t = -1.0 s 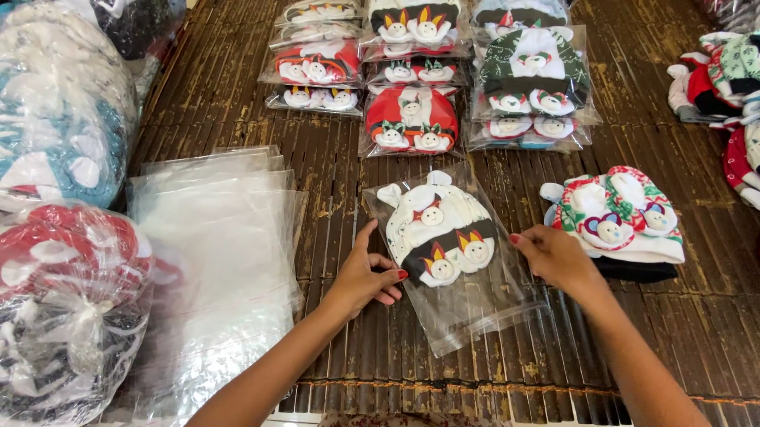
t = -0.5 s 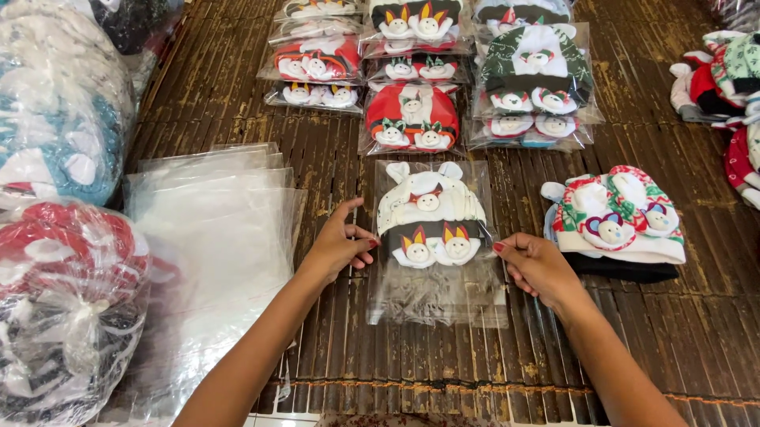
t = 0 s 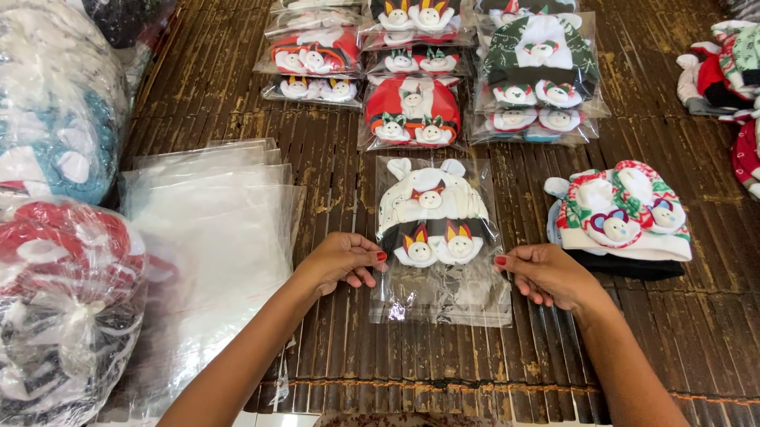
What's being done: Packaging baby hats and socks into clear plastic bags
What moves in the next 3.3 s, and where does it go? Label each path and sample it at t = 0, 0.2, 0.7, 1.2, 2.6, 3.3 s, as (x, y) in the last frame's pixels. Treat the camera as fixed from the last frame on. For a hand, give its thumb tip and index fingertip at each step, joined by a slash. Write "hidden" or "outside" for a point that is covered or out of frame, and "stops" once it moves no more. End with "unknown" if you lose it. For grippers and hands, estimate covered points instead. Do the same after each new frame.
clear bag with white and black baby hat and socks: (433, 218) (433, 217) (443, 204) (435, 209) (435, 212) (413, 103)
left hand: (382, 255)/(378, 254) (385, 261)/(381, 260) (382, 234)/(382, 228) (382, 256)/(382, 254) (410, 225)/(398, 211) (380, 115)/(374, 99)
right hand: (504, 260)/(505, 271) (502, 263)/(503, 270) (527, 229)/(521, 228) (510, 245)/(503, 247) (490, 249)/(491, 216) (483, 251)/(483, 227)

